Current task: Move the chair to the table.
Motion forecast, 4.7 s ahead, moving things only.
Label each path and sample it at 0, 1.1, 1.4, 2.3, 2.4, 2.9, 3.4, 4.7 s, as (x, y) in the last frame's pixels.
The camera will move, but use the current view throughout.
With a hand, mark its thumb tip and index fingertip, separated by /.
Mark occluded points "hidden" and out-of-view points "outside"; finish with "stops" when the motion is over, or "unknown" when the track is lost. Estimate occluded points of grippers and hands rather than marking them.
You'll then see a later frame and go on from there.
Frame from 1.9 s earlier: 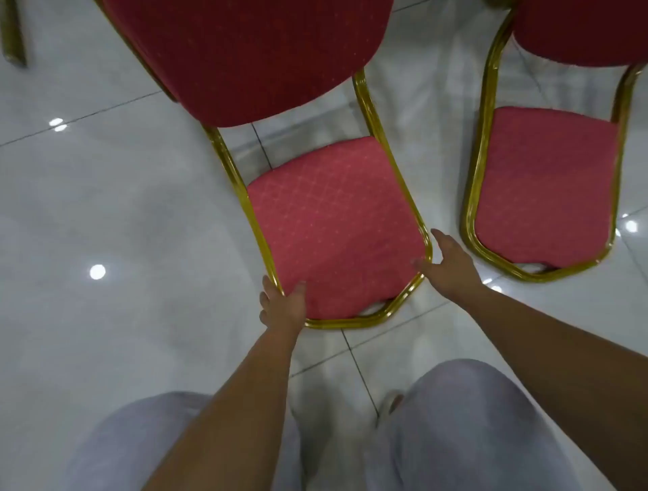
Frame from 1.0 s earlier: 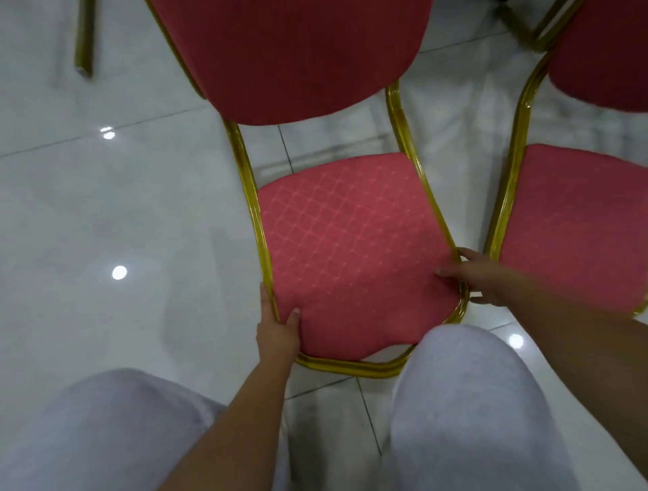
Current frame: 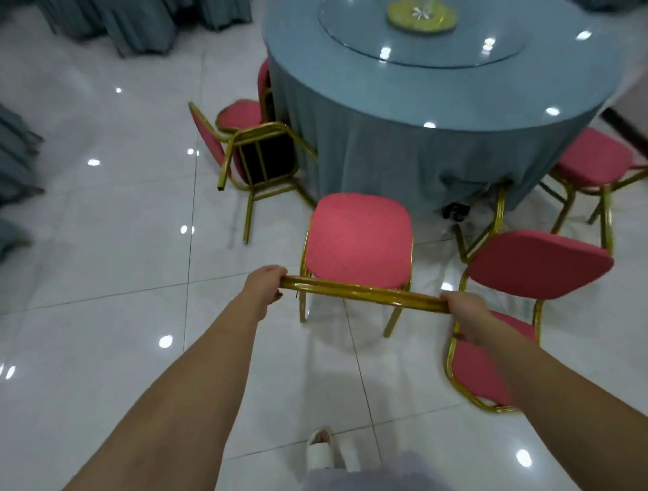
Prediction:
red chair with gold frame: (358, 258) (275, 171) stops
red chair with gold frame: (253, 162) (253, 162) (253, 162) (253, 162) (253, 162) (253, 162) (253, 162) (240, 146)
left hand: (286, 270)/(286, 269) (207, 228)/(206, 224) (153, 220)/(155, 218) (57, 137)/(61, 139) (53, 129)/(57, 130) (60, 90)/(67, 94) (108, 64)/(118, 68) (186, 106)/(198, 108)
right hand: (445, 299)/(446, 306) (253, 194)/(257, 202) (202, 197)/(212, 203) (126, 136)/(136, 139) (122, 129)/(132, 132) (143, 101)/(152, 107) (153, 84)/(165, 89) (193, 112)/(202, 114)

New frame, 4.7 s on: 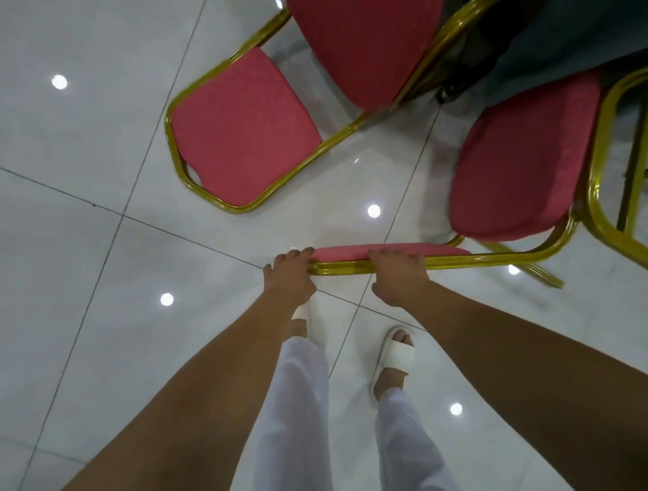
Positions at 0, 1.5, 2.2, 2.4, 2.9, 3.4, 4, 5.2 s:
red chair with gold frame: (496, 208) outside outside outside outside outside stops
right hand: (381, 279)/(371, 253) outside unknown

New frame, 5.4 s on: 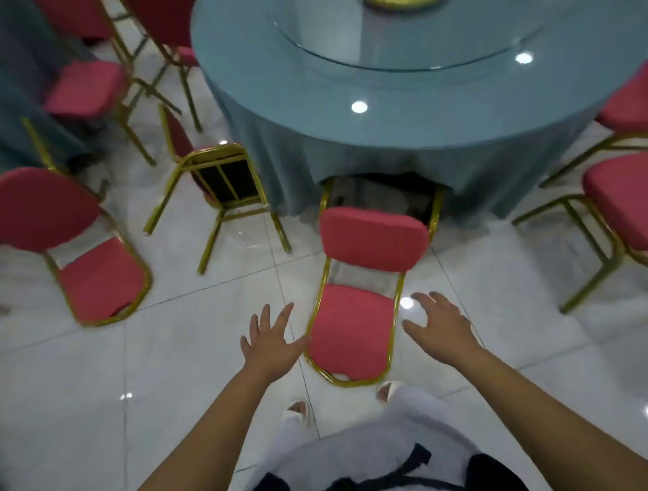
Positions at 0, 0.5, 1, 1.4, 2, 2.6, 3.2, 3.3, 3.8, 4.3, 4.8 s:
red chair with gold frame: (367, 265) (367, 265) (367, 265) (365, 265) (361, 274) (366, 305) (393, 324) (399, 325) (407, 339) (373, 308) (259, 277)
left hand: (309, 333)/(289, 301) (274, 357)/(268, 323) (316, 325)/(301, 312) (321, 328)/(309, 320) (310, 337)/(310, 330) (289, 368)/(285, 365) (316, 331)/(308, 343) (334, 341)/(326, 336) (352, 348)/(346, 335) (337, 322)/(345, 296) (136, 252)/(140, 233)
right hand: (402, 321)/(412, 293) (357, 400)/(385, 365) (371, 353)/(398, 340) (369, 344)/(393, 342) (371, 361)/(385, 357) (421, 423)/(440, 402) (509, 366)/(491, 378) (507, 363)/(495, 368) (520, 372)/(511, 377) (443, 307)/(461, 296) (171, 244)/(198, 220)

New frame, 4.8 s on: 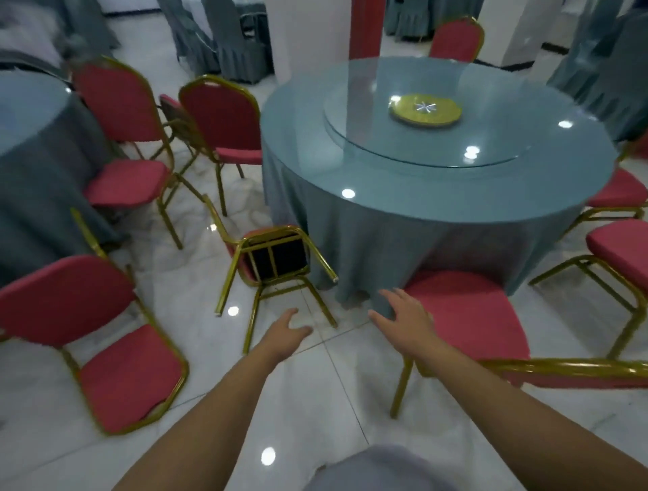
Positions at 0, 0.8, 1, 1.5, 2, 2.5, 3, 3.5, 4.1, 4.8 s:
red chair with gold frame: (268, 258) (268, 258) (268, 258) (268, 258) (268, 258) (262, 260) (238, 241) (227, 220) (219, 218) (195, 180)
left hand: (312, 325)/(299, 307) (195, 239)/(183, 236) (190, 220)/(177, 220) (184, 179)/(177, 178) (188, 184)/(184, 189) (216, 196)/(211, 203) (202, 183)/(201, 183) (195, 160)/(193, 150) (176, 165)/(183, 154) (169, 130)/(173, 114)
right hand: (369, 312)/(378, 290) (252, 209)/(258, 204) (241, 192)/(247, 189) (226, 167)/(235, 164) (204, 186)/(215, 187) (215, 216)/(221, 217) (212, 177)/(218, 180) (183, 142)/(197, 150) (176, 144)/(187, 141) (153, 138)/(158, 122)

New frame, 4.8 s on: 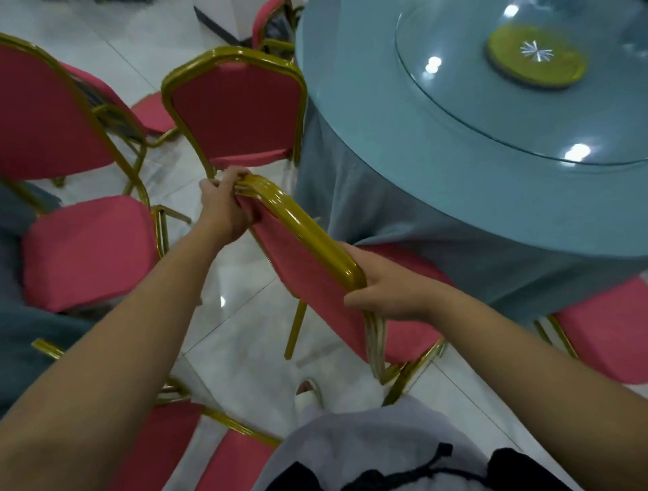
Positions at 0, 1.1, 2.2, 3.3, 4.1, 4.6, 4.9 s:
red chair with gold frame: (349, 299) (537, 417) outside hidden hidden hidden hidden
left hand: (257, 215)/(250, 178) (496, 463)/(507, 464) outside outside outside outside outside
right hand: (338, 300)/(313, 249) outside outside outside outside outside outside

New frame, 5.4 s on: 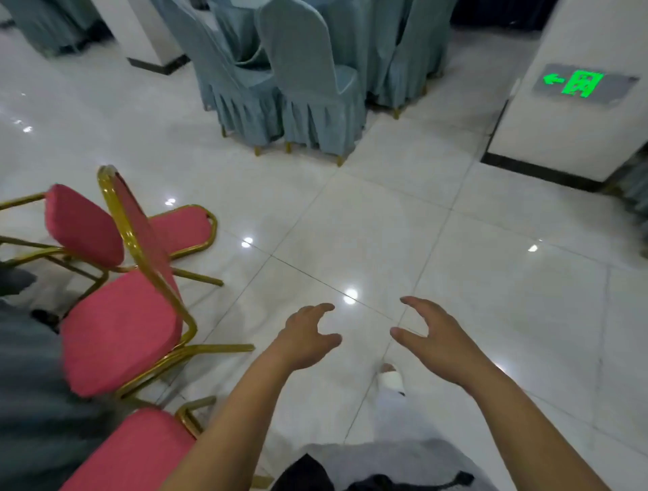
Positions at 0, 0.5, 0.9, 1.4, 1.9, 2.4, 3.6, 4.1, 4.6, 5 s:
red chair with gold frame: (106, 235) (106, 235) (106, 235) (106, 235) (106, 235) (106, 235) (106, 235) (121, 234) (106, 206) (86, 144)
left hand: (339, 335)/(333, 303) (279, 245)/(264, 236) (258, 145)/(251, 143) (221, 111)/(216, 115) (157, 96)/(149, 102) (117, 119)/(112, 130) (181, 228)/(179, 242) (190, 232)/(193, 241) (179, 201)/(181, 215) (129, 133)/(129, 137)
right hand: (392, 326)/(400, 295) (307, 199)/(302, 187) (276, 118)/(275, 112) (237, 80)/(236, 79) (168, 66)/(162, 68) (120, 71)/(112, 75) (171, 207)/(157, 202) (179, 211)/(175, 211) (163, 177)/(157, 180) (109, 109)/(103, 116)

